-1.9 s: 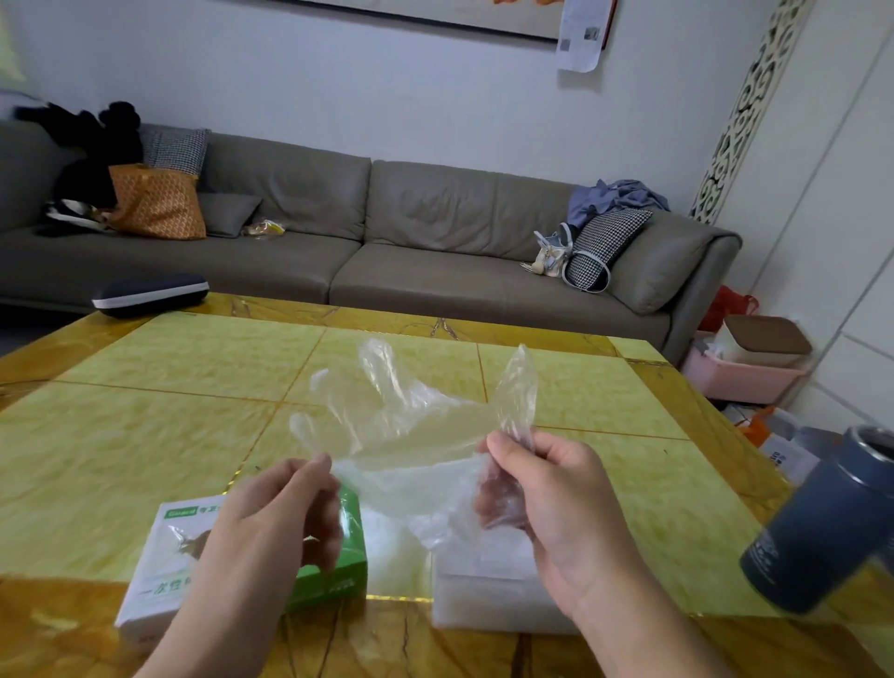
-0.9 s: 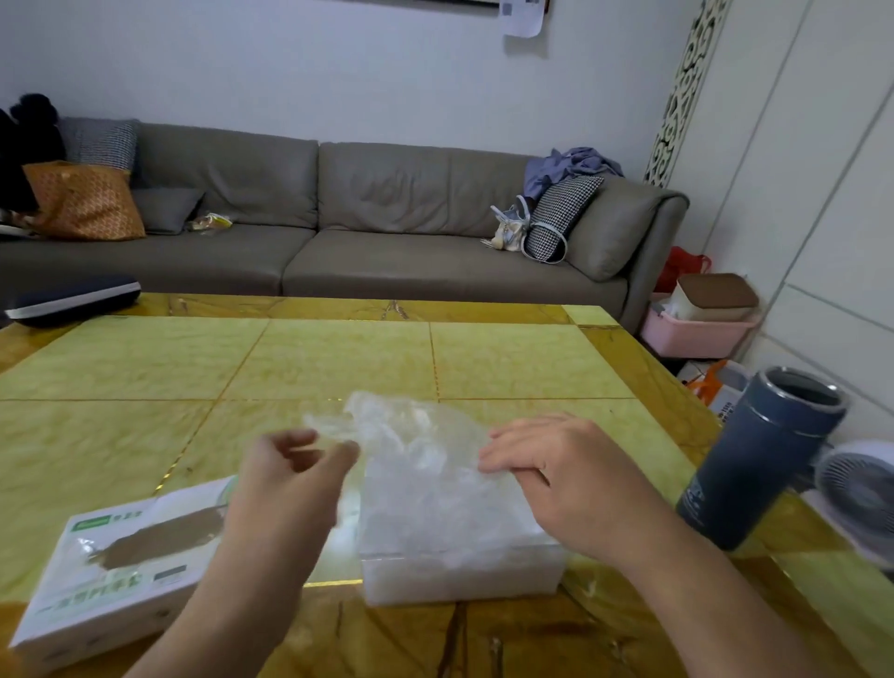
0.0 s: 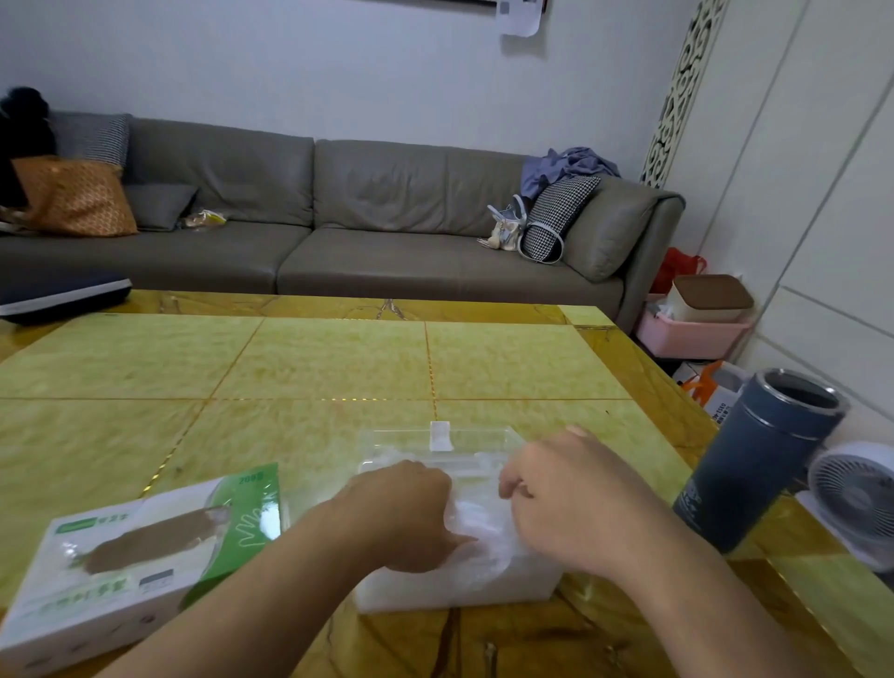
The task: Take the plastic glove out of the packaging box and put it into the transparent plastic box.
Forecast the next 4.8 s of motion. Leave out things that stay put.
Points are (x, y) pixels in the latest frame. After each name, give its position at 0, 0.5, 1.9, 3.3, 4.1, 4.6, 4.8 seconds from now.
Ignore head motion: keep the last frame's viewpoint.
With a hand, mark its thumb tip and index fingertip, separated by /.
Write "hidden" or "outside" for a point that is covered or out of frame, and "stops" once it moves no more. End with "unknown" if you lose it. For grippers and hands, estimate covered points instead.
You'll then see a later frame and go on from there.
left hand: (486, 543)/(438, 508) (451, 552)/(451, 492) (419, 510)/(419, 504) (385, 503)/(409, 510) (204, 531)/(222, 536) (204, 510)/(173, 512) (168, 485)/(172, 500)
right hand: (536, 489)/(509, 507) (488, 537)/(466, 477) (491, 548)/(495, 536) (502, 516)/(476, 478) (239, 648)/(250, 594) outside/(243, 585) outside/(252, 605)

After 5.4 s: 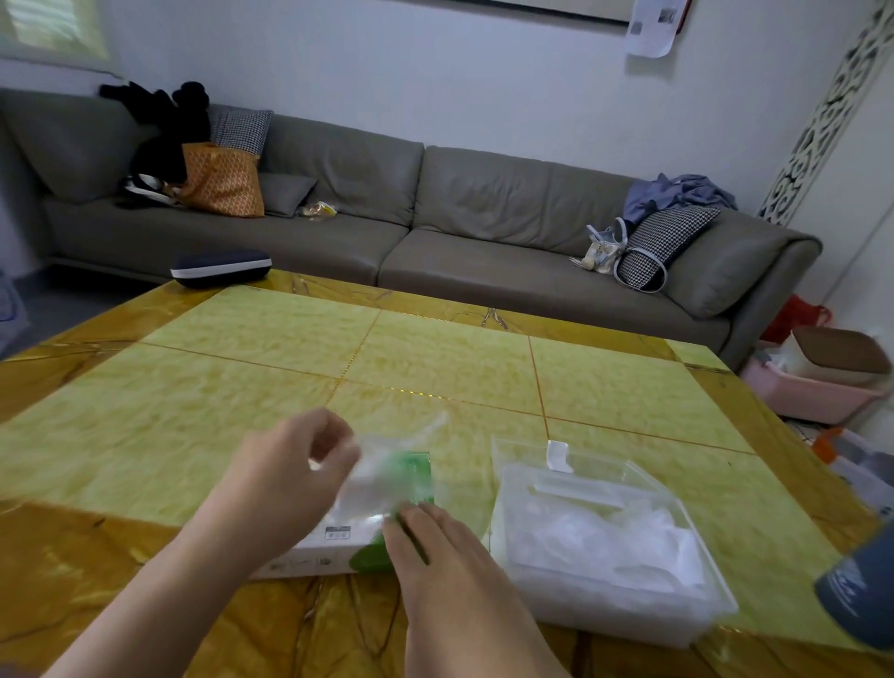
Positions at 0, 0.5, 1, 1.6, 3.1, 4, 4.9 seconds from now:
clear plastic glove: (374, 468) (412, 396) (457, 453) (471, 461) (704, 460) (621, 536) (604, 551)
left hand: (360, 448)/(361, 443) (396, 417)/(407, 428) (426, 437)/(488, 452) (461, 485)/(468, 455) (617, 481)/(640, 474) (611, 541)/(588, 496) (597, 580)/(574, 519)
right hand: (415, 600)/(389, 552) (401, 598)/(379, 513) (485, 459)/(488, 467) (500, 461)/(505, 475) (771, 447)/(737, 397) (683, 555)/(640, 544) (624, 568)/(626, 534)

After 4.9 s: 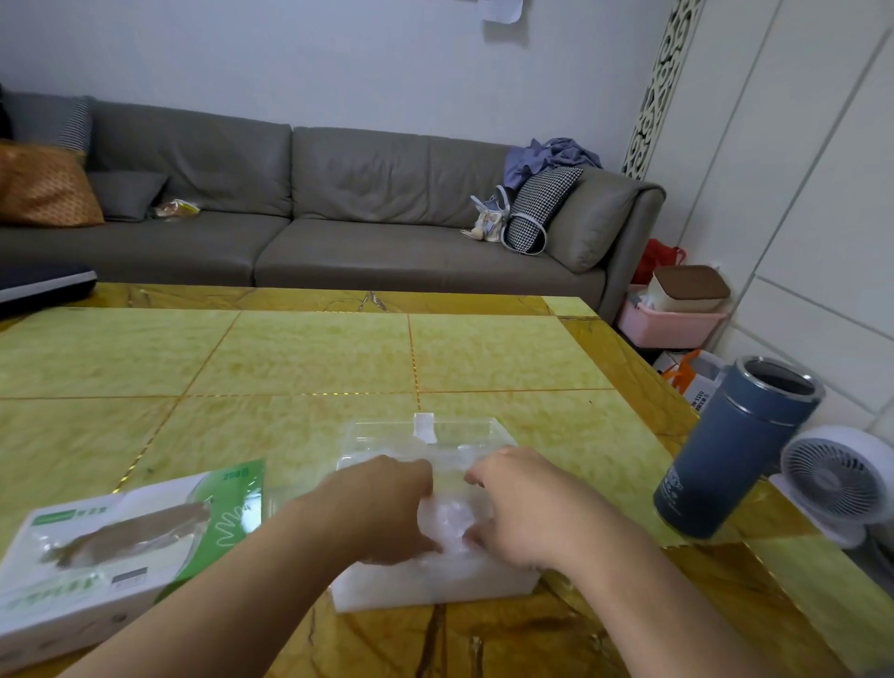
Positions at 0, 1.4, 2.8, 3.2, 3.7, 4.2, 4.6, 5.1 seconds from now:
clear plastic glove: hidden hidden hidden hidden (160, 527) (113, 511) (134, 425) (276, 442)
left hand: (444, 548)/(426, 492) (428, 505)/(405, 502) (394, 482)/(399, 461) (143, 555)/(156, 570) (123, 511)/(123, 541) (106, 453)/(111, 471) (85, 434)/(125, 452) (249, 492)/(302, 496)
right hand: (468, 530)/(476, 494) (476, 536)/(474, 530) (499, 507)/(447, 468) (208, 625)/(165, 507) (207, 638)/(186, 561) (206, 647)/(167, 541) (172, 617)/(147, 506) (288, 448)/(317, 489)

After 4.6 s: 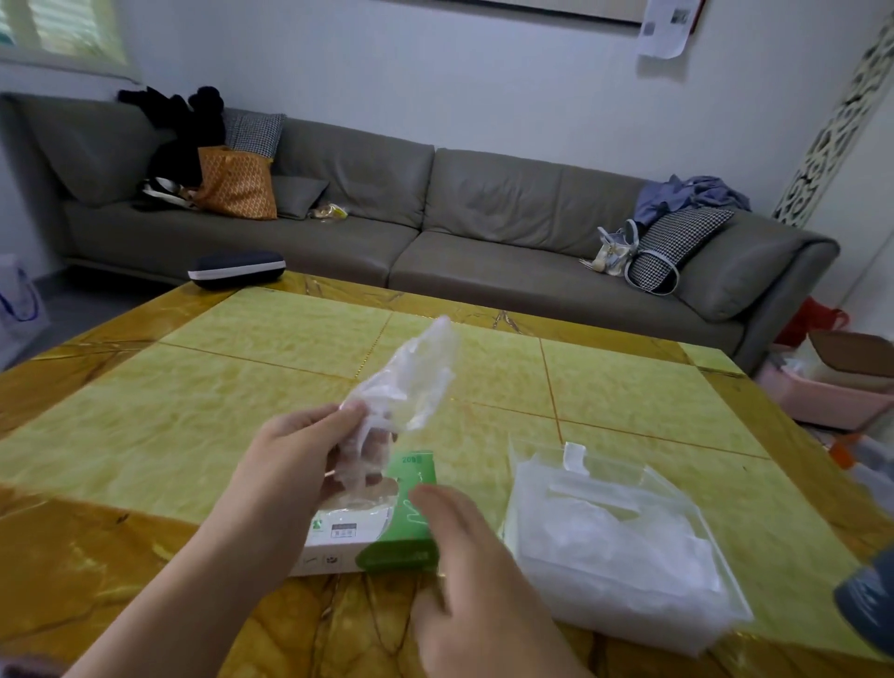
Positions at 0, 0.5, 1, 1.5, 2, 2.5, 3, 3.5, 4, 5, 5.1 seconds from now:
clear plastic glove: (394, 405) (524, 448) (514, 464) (511, 459) (507, 461) (501, 500) (500, 510) (503, 488) (593, 457) (647, 550) (636, 554)
left hand: (362, 406)/(385, 426) (523, 488)/(533, 500) (522, 504)/(517, 497) (479, 487)/(498, 469) (486, 492)/(499, 427) (398, 414)/(399, 420) (405, 404)/(427, 432) (410, 415)/(423, 416) (464, 406)/(468, 394) (653, 581)/(627, 523) (637, 569)/(633, 531)
right hand: (413, 575)/(397, 475) (529, 455)/(554, 498) (535, 471)/(556, 489) (530, 467)/(541, 482) (596, 429)/(566, 462) (536, 488)/(529, 478) (530, 501)/(518, 465) (566, 477)/(555, 479) (644, 513)/(613, 502) (709, 536)/(654, 528) (684, 555)/(652, 564)

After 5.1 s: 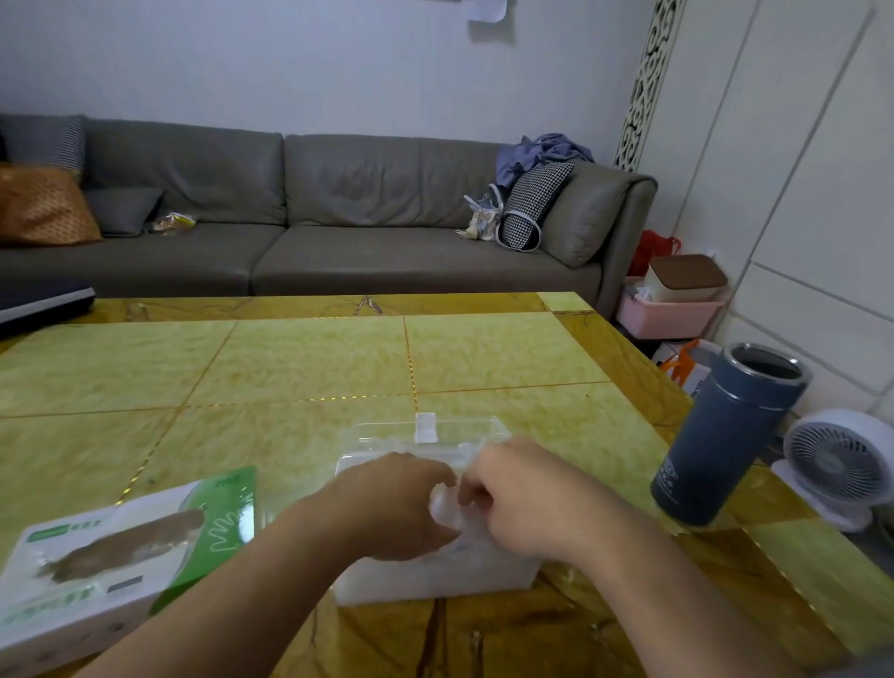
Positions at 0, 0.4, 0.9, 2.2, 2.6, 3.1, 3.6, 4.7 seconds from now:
clear plastic glove: (458, 512) (435, 512) (442, 522) hidden hidden hidden hidden hidden
clear plastic glove: hidden hidden hidden hidden (151, 536) (138, 441) (234, 435) (258, 443)
left hand: (457, 527)/(461, 488) (406, 482)/(436, 448) (424, 539)/(405, 522) (163, 530)/(150, 573) (168, 526)/(131, 536) (50, 423)/(87, 429) (183, 456)/(222, 463) (233, 529)/(263, 453)
right hand: (495, 499)/(473, 516) (463, 544)/(453, 496) (458, 548)/(456, 508) (193, 634)/(182, 555) (204, 626)/(183, 554) (212, 619)/(171, 546) (272, 459)/(270, 474) (320, 443)/(320, 451)

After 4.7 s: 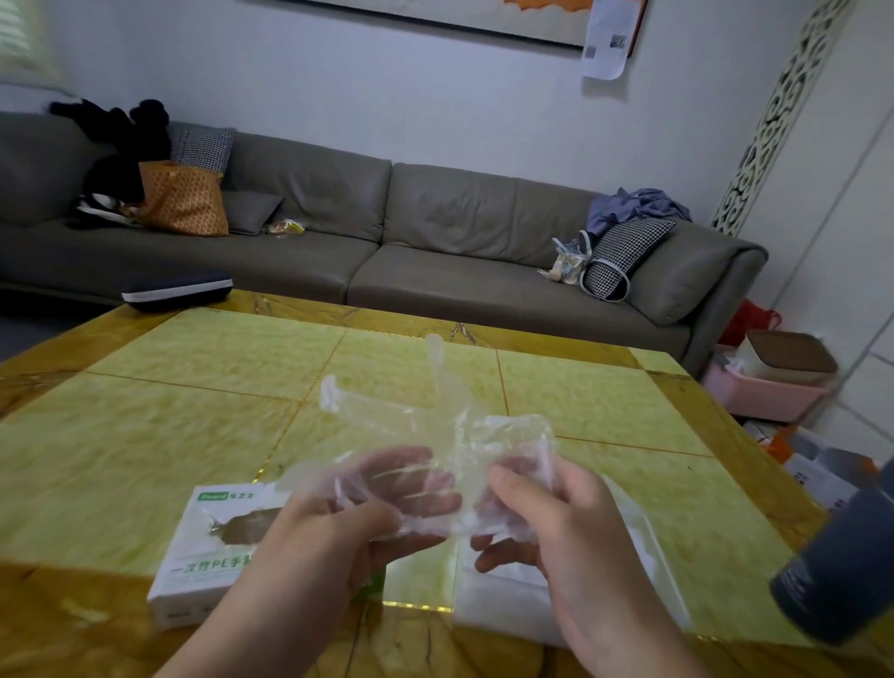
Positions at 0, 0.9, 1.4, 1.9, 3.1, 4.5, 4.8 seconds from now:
clear plastic glove: (433, 461) (445, 487) (414, 530) (452, 544) (585, 562) (547, 570) (548, 571)
left hand: (412, 538)/(435, 471) (306, 412)/(300, 367) (359, 441)/(362, 432) (433, 447)/(419, 444) (570, 593)/(566, 530) (492, 546)/(501, 538) (490, 560)/(494, 549)
right hand: (488, 473)/(484, 480) (527, 476)/(524, 490) (486, 503)/(483, 523) (519, 470)/(503, 511) (635, 515)/(642, 495) (565, 611)/(566, 568) (586, 611)/(567, 559)

